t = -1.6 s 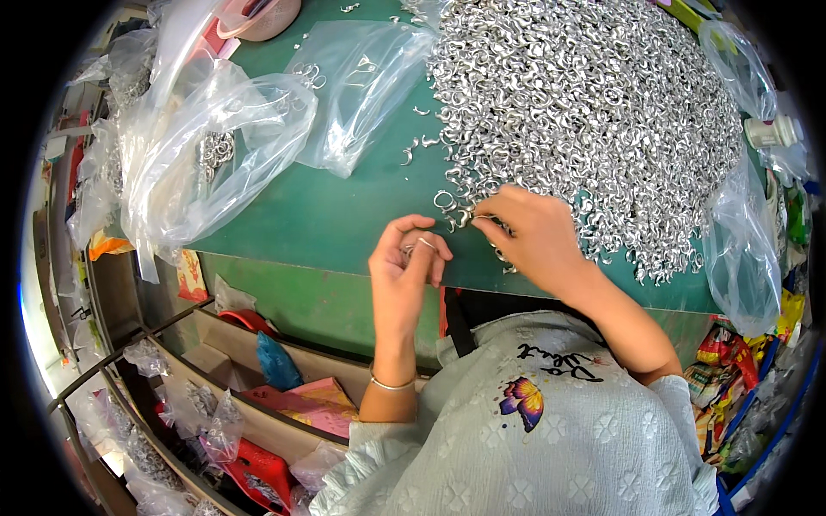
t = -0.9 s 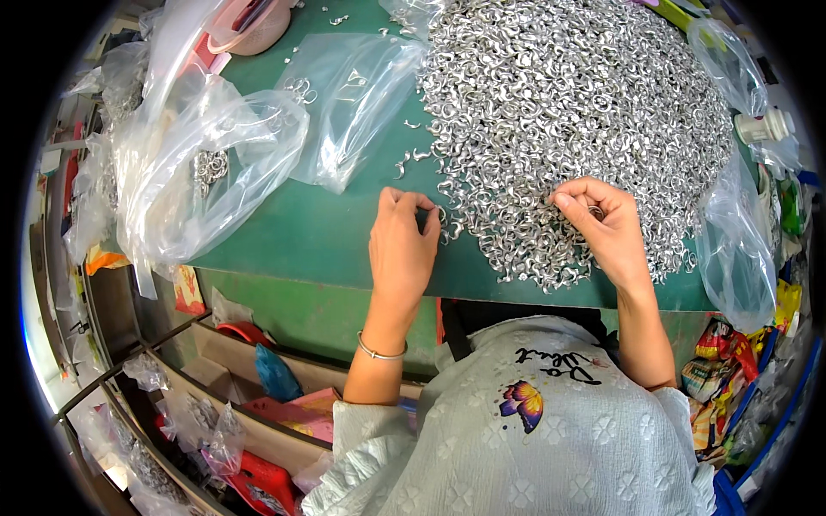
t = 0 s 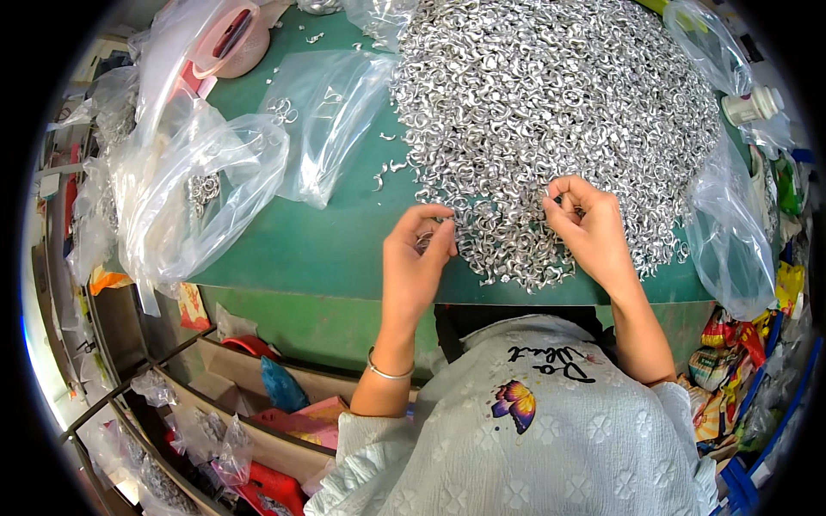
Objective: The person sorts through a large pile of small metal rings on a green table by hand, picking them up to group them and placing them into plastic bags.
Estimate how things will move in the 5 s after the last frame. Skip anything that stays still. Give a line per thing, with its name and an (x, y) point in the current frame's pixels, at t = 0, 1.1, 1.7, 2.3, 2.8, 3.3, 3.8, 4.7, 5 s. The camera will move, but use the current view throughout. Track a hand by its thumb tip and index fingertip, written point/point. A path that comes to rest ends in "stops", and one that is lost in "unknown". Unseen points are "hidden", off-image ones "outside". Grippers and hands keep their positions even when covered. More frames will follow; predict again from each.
bunch of silver rings: (426, 239) (451, 237) (451, 233) (475, 244) (505, 250) (510, 247) (503, 256) (505, 265) (505, 266)
bunch of silver rings: (576, 210) (601, 212) (583, 218) (597, 224) (574, 257) (585, 247) (596, 260) (606, 272) (607, 272)
left hand: (452, 222)/(452, 225) (449, 220)/(455, 216) (471, 230)/(469, 202) (469, 234)/(491, 207) (500, 227)/(523, 200) (507, 230)/(528, 202) (529, 243)/(536, 226) (532, 256)/(544, 237) (537, 259)/(546, 239)
right hand: (548, 204)/(551, 200) (577, 199)/(580, 201) (555, 209)/(564, 200) (589, 195)/(587, 212) (539, 252)/(534, 226) (553, 241)/(545, 238) (559, 245)/(557, 241) (563, 263)/(563, 245) (564, 265)/(561, 256)

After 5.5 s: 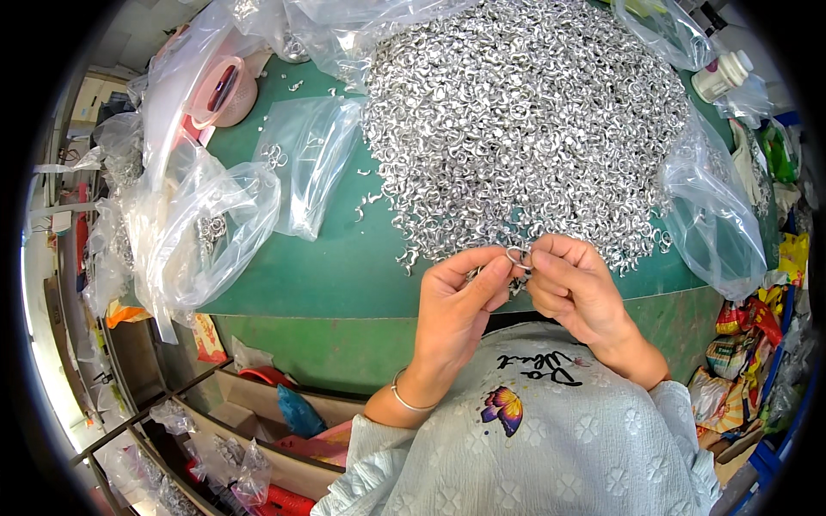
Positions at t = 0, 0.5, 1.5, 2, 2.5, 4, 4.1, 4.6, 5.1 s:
bunch of silver rings: hidden hidden (495, 256) (498, 252) (488, 233) hidden hidden hidden hidden
silver ring with tangled scrap: (519, 258) (523, 255) (538, 218) (542, 215) hidden hidden hidden hidden hidden
left hand: (496, 263)/(511, 252) (505, 257)/(514, 242) (448, 216)/(513, 193) (448, 213)/(515, 190) (453, 202)/(500, 179) (643, 6)/(630, 9) (641, 33)/(638, 26) (527, 252)/(539, 228) (516, 240)/(524, 216)
right hand: (541, 252)/(528, 265) (544, 257)/(531, 264) (564, 226)/(541, 224) (558, 222)/(541, 221) outside (653, 219)/(636, 203) (648, 219)/(637, 205) (579, 244)/(584, 223) (600, 231)/(611, 210)

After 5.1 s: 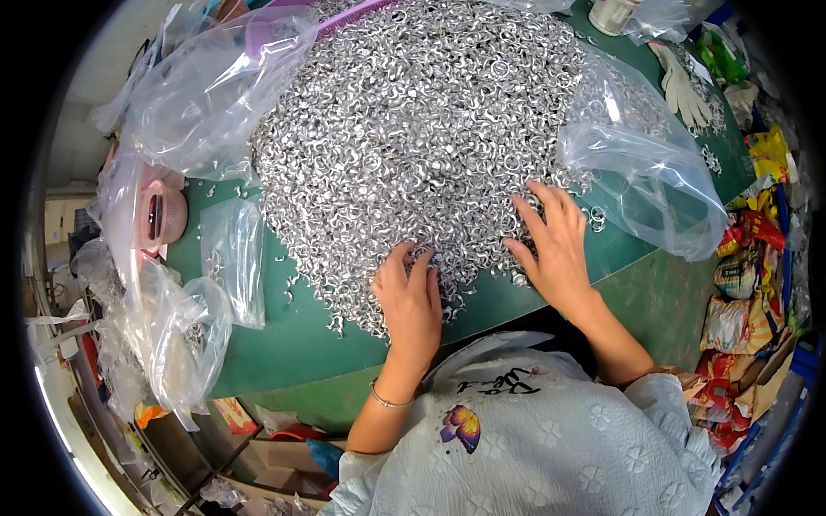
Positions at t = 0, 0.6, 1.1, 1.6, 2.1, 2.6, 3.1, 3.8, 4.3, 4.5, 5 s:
bunch of silver rings: hidden hidden (410, 269) (407, 269) (416, 270) hidden hidden (456, 238) (427, 266) (418, 258) (395, 232)
left hand: (430, 274)/(427, 252) (417, 265)/(417, 258) (404, 262)/(410, 251) (403, 264)/(410, 253) (406, 266)/(410, 254) (471, 254)/(494, 252) (473, 250)/(487, 233) (451, 234)/(469, 221) (424, 250)/(435, 227) (419, 247)/(432, 225) (387, 219)/(393, 210)
right hand: (513, 237)/(518, 211) (525, 229)/(529, 224) (541, 208)/(536, 201) (534, 208)/(524, 197) (527, 213)/(521, 209) (509, 223)/(509, 209) (536, 178)/(537, 168) (465, 222)/(463, 215) (422, 176)/(421, 167) (436, 182)/(436, 180) (446, 179)/(446, 183)

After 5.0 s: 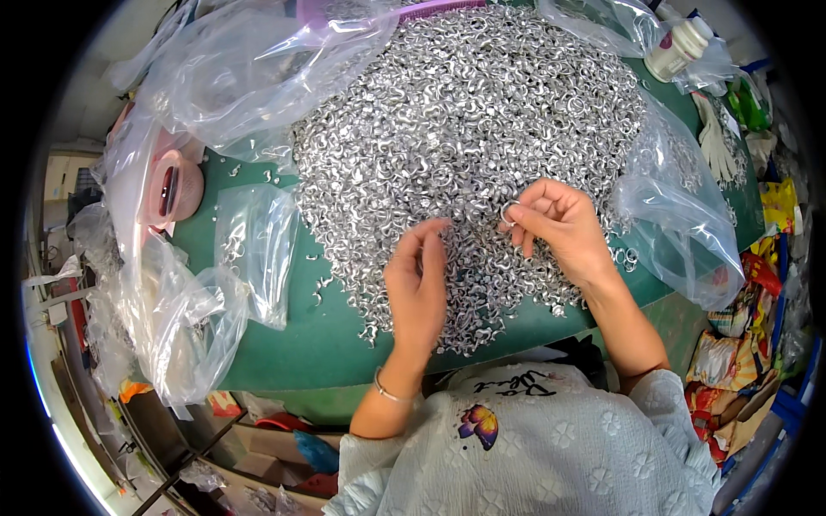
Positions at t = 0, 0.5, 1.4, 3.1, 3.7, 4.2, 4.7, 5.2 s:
bunch of silver rings: (452, 254) (434, 222) (480, 324) hidden (443, 342) (462, 341) (465, 336) (442, 329)
silver ring: (510, 213) (526, 220) hidden hidden hidden hidden hidden hidden
left hand: (446, 239)/(450, 229) (429, 213)/(439, 215) (483, 300)/(501, 284) (415, 332)/(419, 315) (466, 326)/(468, 306) (443, 307)/(478, 297) (457, 314)/(473, 296) (416, 307)/(450, 287)
right hand: (513, 209)/(510, 212) (531, 219)/(525, 208) (590, 274)/(588, 271) (479, 319)/(478, 308) (494, 314)/(492, 309) (504, 304)/(499, 298) (492, 328)/(487, 315) (464, 241)/(449, 222)

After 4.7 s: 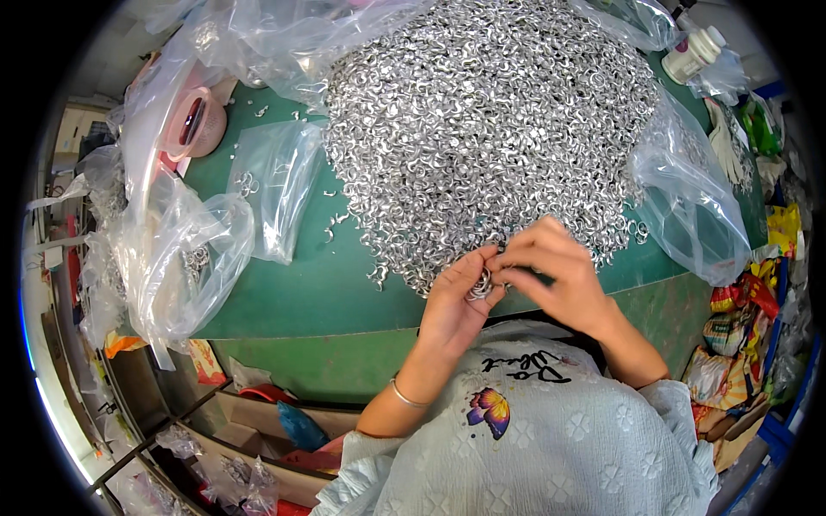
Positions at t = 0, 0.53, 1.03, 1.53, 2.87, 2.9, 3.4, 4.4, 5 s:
bunch of silver rings: (479, 285) (458, 274) (459, 269) (461, 268) (443, 271) (436, 273) (276, 284) hidden hidden
left hand: (474, 260)/(490, 246) (434, 246)/(469, 232) (427, 250)/(462, 219) (432, 253)/(465, 218) (429, 251)/(437, 227) (421, 251)/(429, 228) (256, 281)/(255, 263) (458, 267)/(456, 236) (452, 290)/(450, 261)
right hand: (511, 271)/(508, 254) (487, 189)/(476, 166) (493, 195)/(492, 184) (513, 212)/(517, 199) (485, 141)/(471, 126) (491, 160)/(477, 146) (530, 212)/(518, 201) (488, 256)/(477, 230) (491, 273)/(488, 256)

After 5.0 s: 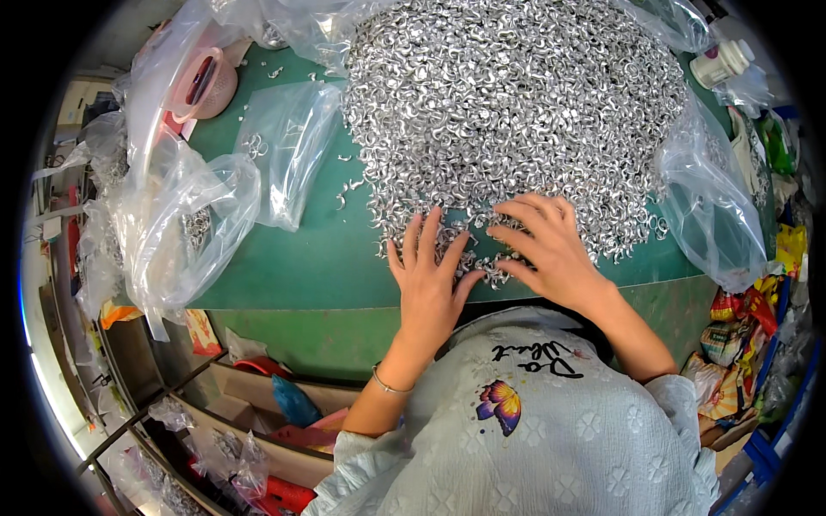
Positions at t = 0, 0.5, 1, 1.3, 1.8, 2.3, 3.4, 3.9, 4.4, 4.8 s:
small silver ring with tab: hidden hidden hidden (424, 238) (426, 238) (352, 245) (323, 250) stops
left hand: (467, 269)/(467, 238) (433, 247)/(416, 218) (443, 253)/(446, 246) (423, 243)/(419, 228) (417, 244)/(421, 232) (347, 253)/(354, 248) (446, 261)/(446, 235) (460, 254)/(461, 224) (443, 261)/(460, 237) (427, 256)/(427, 241)
right hand: (510, 253)/(508, 236) (489, 197)/(488, 185) (553, 184)/(535, 164) (503, 176)/(500, 166) (508, 196)/(501, 166) (502, 199)/(498, 172) (482, 211)/(475, 177) (490, 203)/(474, 171) (512, 248)/(493, 226) (489, 220)/(482, 209)

